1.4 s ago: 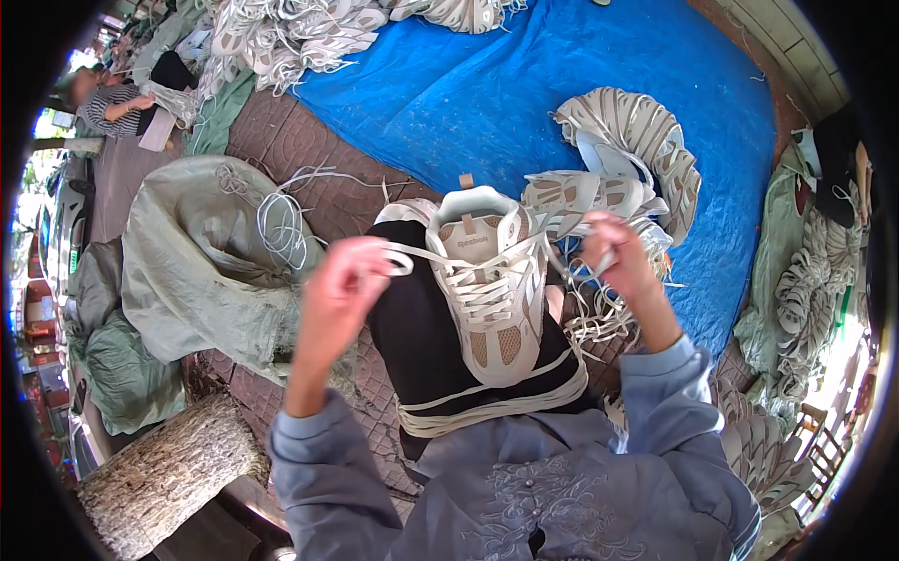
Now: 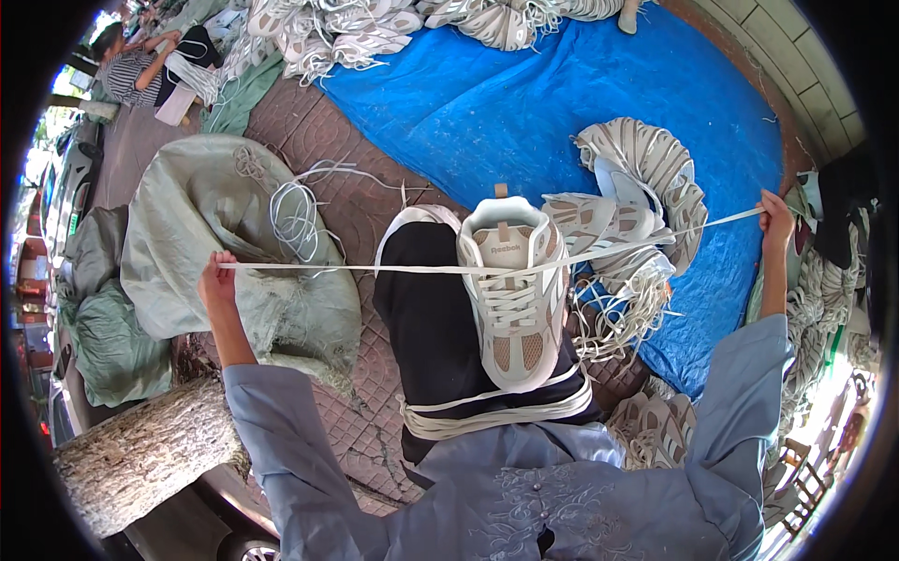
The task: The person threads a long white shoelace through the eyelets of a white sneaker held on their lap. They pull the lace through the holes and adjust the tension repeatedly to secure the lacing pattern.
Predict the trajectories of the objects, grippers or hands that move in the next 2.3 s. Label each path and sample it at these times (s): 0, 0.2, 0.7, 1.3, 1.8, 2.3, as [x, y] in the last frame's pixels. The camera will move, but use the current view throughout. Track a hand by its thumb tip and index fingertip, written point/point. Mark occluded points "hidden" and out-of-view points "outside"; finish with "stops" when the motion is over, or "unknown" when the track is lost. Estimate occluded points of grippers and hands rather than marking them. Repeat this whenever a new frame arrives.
long white shoelace: [508, 272] [504, 270] [492, 281] [496, 286] [504, 277] [500, 278]
left hand: [210, 255]/[215, 248] [213, 241]/[220, 232] [473, 273]/[472, 272] [477, 283]/[479, 270] [473, 276]/[468, 277] [466, 276]/[459, 275]
right hand: [763, 195]/[758, 189] [716, 177]/[714, 170] [503, 272]/[498, 270] [500, 283]/[497, 279] [556, 256]/[549, 249] [534, 274]/[528, 267]

